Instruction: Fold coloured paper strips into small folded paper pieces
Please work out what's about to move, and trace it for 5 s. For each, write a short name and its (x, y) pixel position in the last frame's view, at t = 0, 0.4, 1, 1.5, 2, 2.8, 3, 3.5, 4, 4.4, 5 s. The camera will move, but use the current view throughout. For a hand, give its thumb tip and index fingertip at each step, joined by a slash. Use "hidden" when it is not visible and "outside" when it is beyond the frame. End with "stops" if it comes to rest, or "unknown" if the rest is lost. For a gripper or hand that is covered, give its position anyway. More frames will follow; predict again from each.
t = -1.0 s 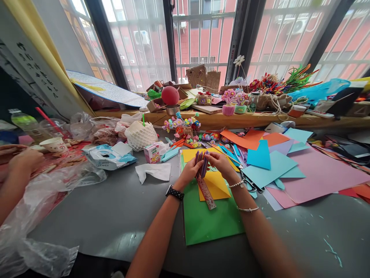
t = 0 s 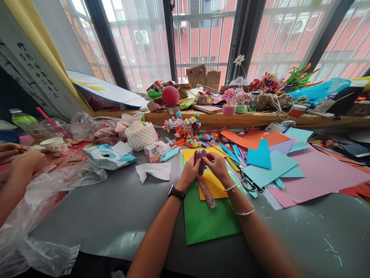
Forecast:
left hand: (202, 159)/(203, 159) (201, 159)/(203, 159) (203, 157)/(204, 155) (202, 157)/(204, 155) (200, 156)/(201, 156) (204, 158)/(201, 161) (203, 160)/(201, 162) (202, 157)/(197, 163) (203, 158)/(198, 163) (202, 158)/(197, 162) (199, 156)/(195, 160)
right hand: (203, 157)/(203, 159) (205, 156)/(203, 156) (204, 156)/(202, 155) (205, 156)/(205, 155) (207, 154)/(207, 154) (205, 155)/(205, 154) (203, 156)/(204, 156) (205, 154)/(204, 156) (201, 158)/(200, 159) (200, 160)/(199, 161) (198, 164)/(196, 164)

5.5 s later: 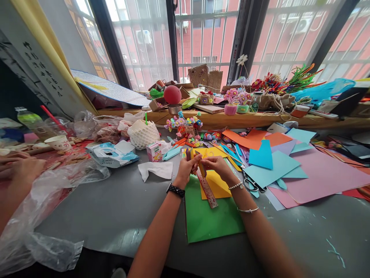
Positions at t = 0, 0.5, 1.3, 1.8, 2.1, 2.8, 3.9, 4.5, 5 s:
bundle of folded coloured paper strips: (201, 165) (202, 166) (205, 166) (206, 162) (204, 162) (201, 162) (207, 160) (203, 162) (203, 161)
left hand: (202, 156)/(197, 162) (203, 156)/(196, 165) (204, 159)/(199, 166) (202, 155)/(203, 158) (203, 156)/(204, 155) (203, 156)/(206, 155) (198, 153)/(200, 156) (202, 154)/(207, 154) (202, 157)/(209, 155)
right hand: (202, 162)/(199, 166) (203, 163)/(203, 167) (206, 165)/(205, 170) (208, 158)/(209, 164) (204, 160)/(207, 165) stops

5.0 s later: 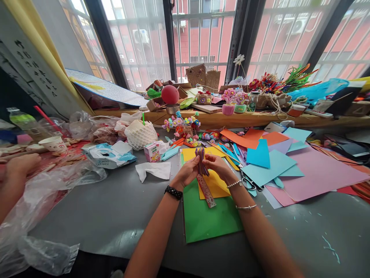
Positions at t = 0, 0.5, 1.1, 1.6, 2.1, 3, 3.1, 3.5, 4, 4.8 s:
bundle of folded coloured paper strips: (201, 161) (202, 162) (201, 162) (198, 161) (205, 167) (207, 166) (207, 167) (205, 166) (208, 167) (206, 175)
left hand: (200, 157)/(207, 155) (203, 158)/(209, 156) (205, 158)/(209, 156) (202, 155)/(204, 157) (210, 163)/(209, 167) (210, 162)/(212, 170) (210, 163)/(214, 170) (211, 162)/(209, 172) (212, 167)/(205, 176) (211, 175)/(205, 185)
right hand: (202, 161)/(203, 164) (204, 163)/(203, 164) (201, 162)/(206, 160) (202, 160)/(201, 154) (202, 156)/(196, 161) (210, 149)/(206, 156) (210, 149)/(206, 156) (209, 149)/(204, 158) (209, 174)/(204, 159) (210, 176)/(208, 175)

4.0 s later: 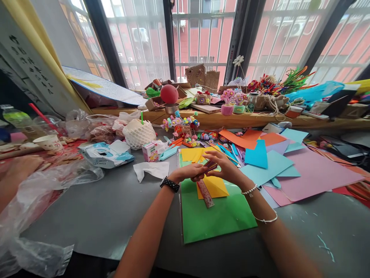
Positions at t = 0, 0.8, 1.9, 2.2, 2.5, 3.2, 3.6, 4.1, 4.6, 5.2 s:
bundle of folded coloured paper strips: (207, 167) (205, 175) (207, 162) (208, 162) (210, 160) (214, 166) (212, 165) (206, 159) (205, 158) (206, 164)
left hand: (211, 167)/(204, 176) (210, 175)/(204, 185) (207, 165)/(202, 158) (207, 165)/(202, 158) (208, 164)/(202, 157) (211, 166)/(211, 164) (212, 170)/(210, 172) (214, 168)/(205, 172) (202, 163)/(199, 163) (207, 168)/(203, 168)
right hand: (208, 175)/(203, 159) (209, 176)/(207, 175) (214, 166)/(212, 161) (214, 166)/(212, 161) (215, 166)/(213, 159) (212, 170)/(209, 164) (211, 168)/(212, 168) (207, 160)/(206, 165) (203, 164)/(206, 149) (205, 166)/(206, 163)

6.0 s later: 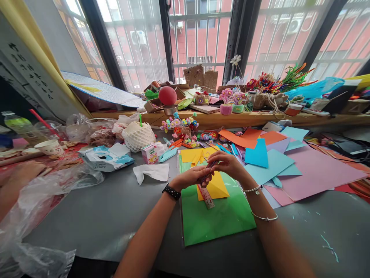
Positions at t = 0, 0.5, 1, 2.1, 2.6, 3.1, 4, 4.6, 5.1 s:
bundle of folded coloured paper strips: (207, 170) (208, 163) stops
left hand: (212, 169)/(211, 178) (211, 163)/(211, 167) (210, 161)/(210, 167) (209, 161)/(214, 164) stops
right hand: (211, 168)/(208, 162) (209, 159)/(211, 166) (210, 158)/(212, 166) (212, 156)/(209, 162) (211, 158)/(208, 162) (210, 158)/(207, 165) (211, 156)/(208, 164) stops

